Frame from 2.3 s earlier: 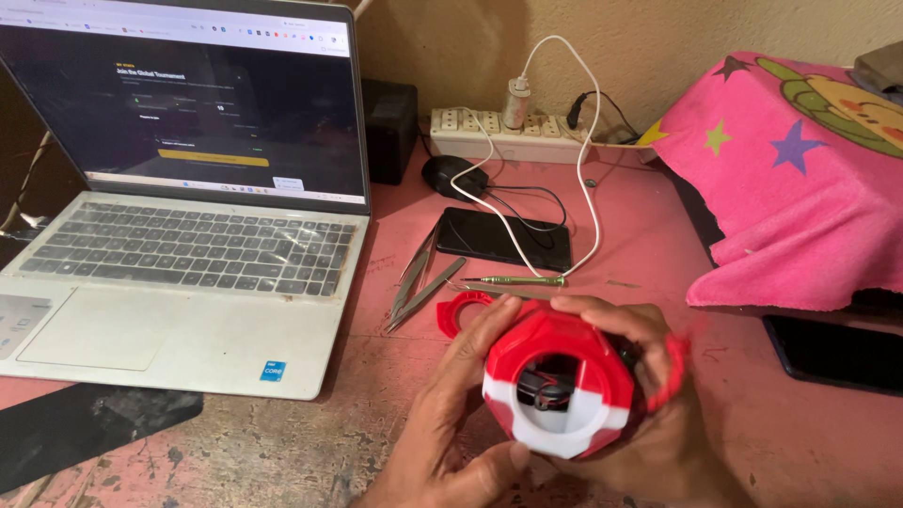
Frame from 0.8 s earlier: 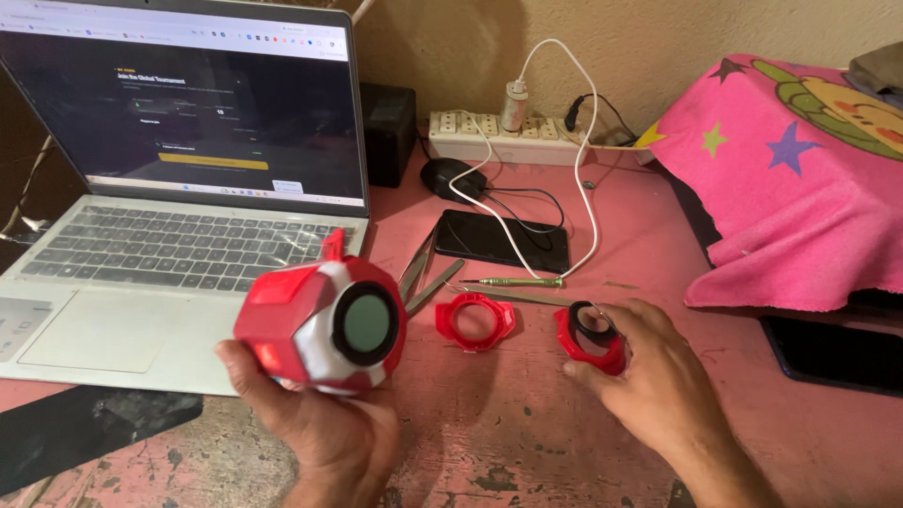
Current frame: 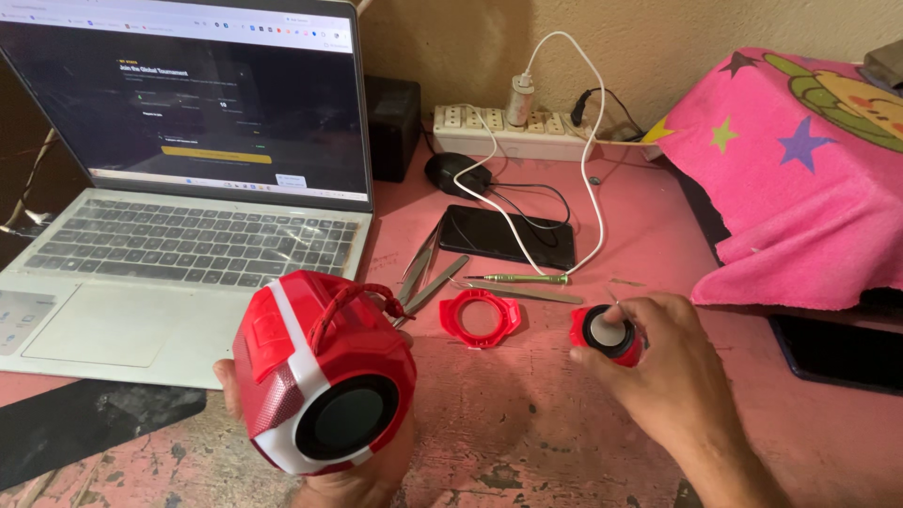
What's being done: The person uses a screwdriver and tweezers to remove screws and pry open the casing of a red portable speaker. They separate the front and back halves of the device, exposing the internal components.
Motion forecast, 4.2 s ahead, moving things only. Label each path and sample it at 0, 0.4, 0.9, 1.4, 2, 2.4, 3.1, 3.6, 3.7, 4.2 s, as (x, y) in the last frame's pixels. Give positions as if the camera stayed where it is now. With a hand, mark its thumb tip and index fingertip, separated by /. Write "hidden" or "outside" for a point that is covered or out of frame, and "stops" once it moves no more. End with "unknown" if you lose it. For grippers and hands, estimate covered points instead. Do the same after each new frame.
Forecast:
red and white portable speaker: (325, 373) (330, 371) (489, 361) (514, 387) (498, 387) (485, 388) (562, 373) (506, 373) stops
green-handled screwdriver: hidden (632, 327) (603, 343) (611, 302) (640, 311) (654, 305) (619, 334) (665, 325) (674, 337) (657, 379)
left hand: (215, 382)/(293, 297) (220, 376)/(299, 294) (532, 419)/(423, 282) (555, 446)/(451, 294) (466, 343)/(466, 317) (434, 328)/(461, 319) (563, 466)/(492, 312) (540, 432)/(457, 314) (543, 427)/(460, 316) (548, 434)/(461, 319)
right hand: (577, 357)/(615, 323) (600, 341)/(613, 318) (596, 351)/(578, 308) (624, 324)/(631, 291) (632, 323)/(653, 293) (660, 318)/(678, 273) (593, 411)/(562, 292) (676, 320)/(647, 285) (716, 343)/(695, 321) (618, 380)/(696, 327)

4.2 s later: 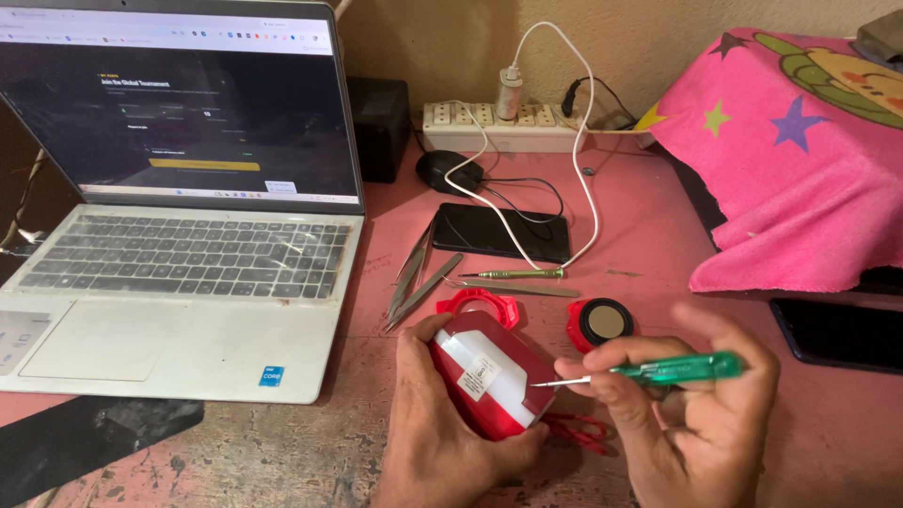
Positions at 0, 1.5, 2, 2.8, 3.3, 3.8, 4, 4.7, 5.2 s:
red and white portable speaker: (492, 375) (517, 392) (523, 394) (534, 390) (531, 383) (540, 382) (508, 365) (490, 364) (488, 362)
green-handled screwdriver: (649, 373) (680, 322) (653, 347) (694, 393) (662, 400) (643, 410) (645, 426) stops
left hand: (540, 432)/(450, 317) (558, 457)/(466, 325) (553, 455)/(470, 334) (595, 480)/(508, 366) (555, 407)/(477, 337) (541, 401)/(480, 346) (545, 405)/(458, 364) (541, 402)/(470, 383) (534, 397)/(441, 356)
right hand: (609, 375)/(687, 318) (647, 324)/(725, 272) (602, 349)/(699, 282) (636, 369)/(778, 345) (605, 378)/(740, 367) (613, 398)/(639, 335) (717, 418)/(614, 397) (612, 417)/(706, 418) (613, 437)/(687, 420)

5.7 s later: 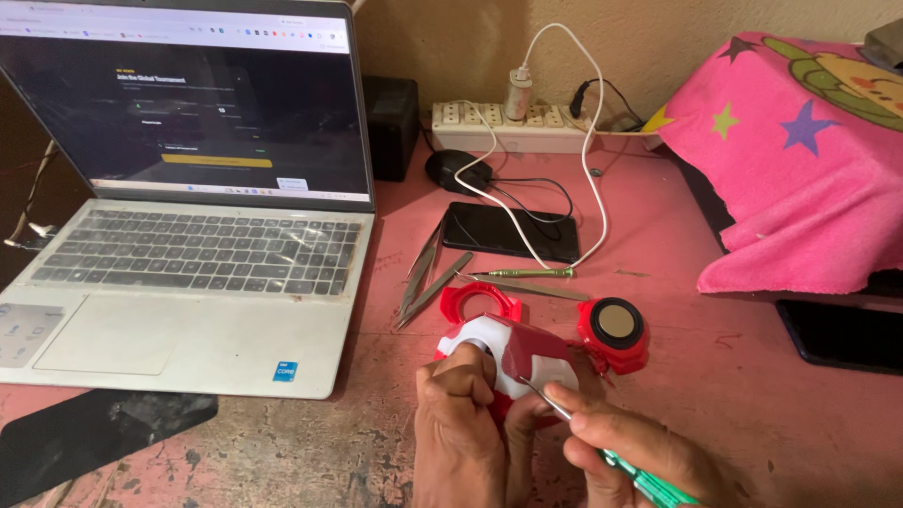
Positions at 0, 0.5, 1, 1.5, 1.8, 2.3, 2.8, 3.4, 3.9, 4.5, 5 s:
red and white portable speaker: (514, 364) (517, 363) (507, 360) (493, 381) (492, 396) (520, 402) (540, 405) (541, 384) (537, 380) stops
green-handled screwdriver: (621, 463) (647, 421) (622, 454) (658, 274) (592, 290) (605, 299) (619, 308) stops
curved-tip metal tweezers: (526, 288) (526, 288) (526, 288) (526, 288) (526, 288) (510, 260) (571, 334) (660, 441) (654, 435) (649, 452) (650, 426)
left hand: (544, 392)/(481, 390) (535, 392)/(449, 358) (523, 386)/(468, 388) (484, 359)/(424, 352) (474, 365)/(428, 351) (542, 425)/(475, 327) (567, 453)/(492, 332) (610, 453)/(496, 306) (590, 430)/(487, 308) (588, 433)/(489, 318) (589, 431)/(485, 318)
right hand: (580, 429)/(587, 411) (606, 418)/(690, 413) (622, 438)/(592, 413) (624, 285)/(675, 202) (580, 305)/(588, 270) (519, 274)/(531, 262) (660, 380)/(645, 367) (645, 454)/(610, 415) (642, 451)/(610, 426) (635, 465)/(614, 425) (639, 442)/(615, 424)

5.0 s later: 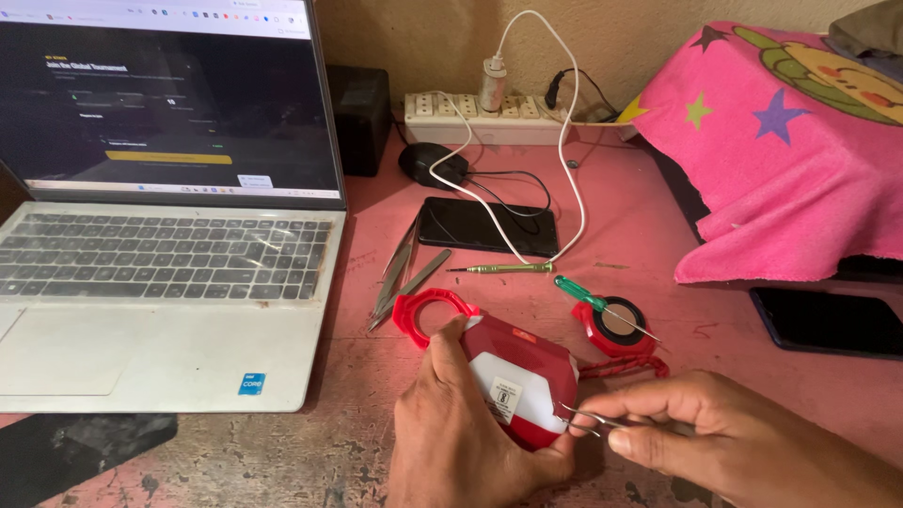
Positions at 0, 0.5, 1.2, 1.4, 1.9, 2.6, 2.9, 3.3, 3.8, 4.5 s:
red and white portable speaker: (516, 380) (518, 379) (519, 380) (519, 379) (517, 378) (518, 380) (511, 374) (508, 384) (519, 411) (526, 413)
curved-tip metal tweezers: (632, 425) (631, 451) (639, 437) (633, 422) (636, 449) (644, 442) (623, 408) (691, 388) (722, 348) (683, 347)
left hand: (572, 435)/(462, 320) (570, 440)/(456, 316) (570, 442)/(462, 320) (569, 439)/(462, 315) (569, 435)/(458, 313) (569, 439)/(463, 315) (555, 422)/(450, 306) (509, 406)/(460, 310) (511, 416)/(469, 318) (524, 428)/(463, 308)
right hand: (622, 443)/(597, 423) (595, 453)/(578, 410) (616, 450)/(577, 422) (624, 437)/(592, 430) (594, 449)/(573, 410) (623, 453)/(605, 418) (631, 442)/(614, 382) (716, 395)/(682, 321) (655, 368)/(620, 345) (593, 379)/(614, 351)

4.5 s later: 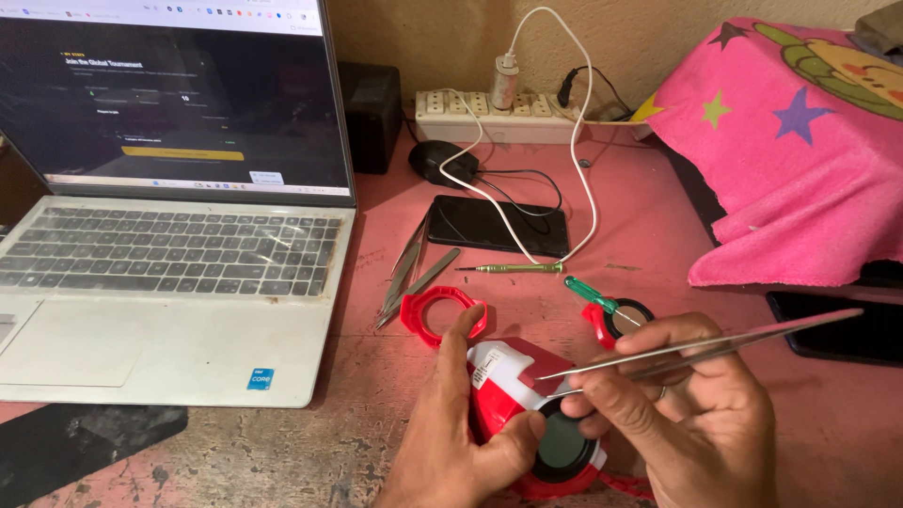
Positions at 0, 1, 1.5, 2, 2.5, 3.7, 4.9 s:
red and white portable speaker: (533, 413) (531, 403) (539, 409) (523, 404) (515, 397) (506, 408) (500, 405)
curved-tip metal tweezers: (698, 349) (612, 460) (595, 466) (611, 466) (690, 452) (634, 316) (551, 321)
straight metal tweezers: (402, 274) (402, 274) (402, 274) (402, 274) (402, 274) (402, 274) (415, 244)
left hand: (530, 428)/(470, 306) (550, 422)/(473, 335) (548, 417)/(482, 342) (551, 424)/(469, 332) (576, 449)/(448, 335) (546, 451)/(455, 336) (549, 439)/(470, 344)
right hand: (603, 380)/(624, 352) (563, 443)/(639, 444) (546, 446)/(614, 453) (575, 445)/(634, 433) (629, 435)/(658, 423) (600, 359)/(623, 347) (405, 215)/(406, 209)

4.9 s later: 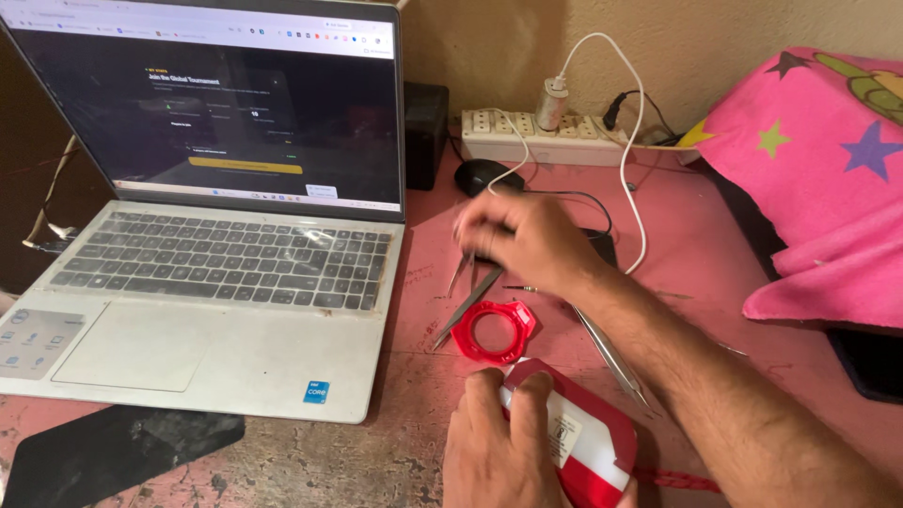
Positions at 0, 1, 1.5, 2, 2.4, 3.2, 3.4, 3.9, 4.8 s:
red and white portable speaker: (567, 435) (569, 434) (571, 435) (576, 437) (591, 427) (564, 403) (563, 407) (562, 413) (569, 415)
straight metal tweezers: (471, 265) (685, 483) (685, 481) (720, 471) (695, 484) (681, 466) (670, 456) (650, 454) (667, 458)
left hand: (617, 473)/(537, 371) (638, 489)/(524, 384) (631, 477)/(531, 372) (635, 478)/(535, 366) (645, 470)/(550, 342) (611, 463)/(510, 325) (601, 457)/(494, 311) (589, 449)/(494, 316) (595, 465)/(506, 323)
right hand: (469, 238)/(469, 232) (675, 502)/(658, 471) (664, 491)/(648, 464) (676, 465)/(664, 440) (669, 507)/(649, 437) (636, 473)/(630, 447) (624, 465)/(617, 440) (612, 454)/(611, 435) (633, 466)/(624, 446)

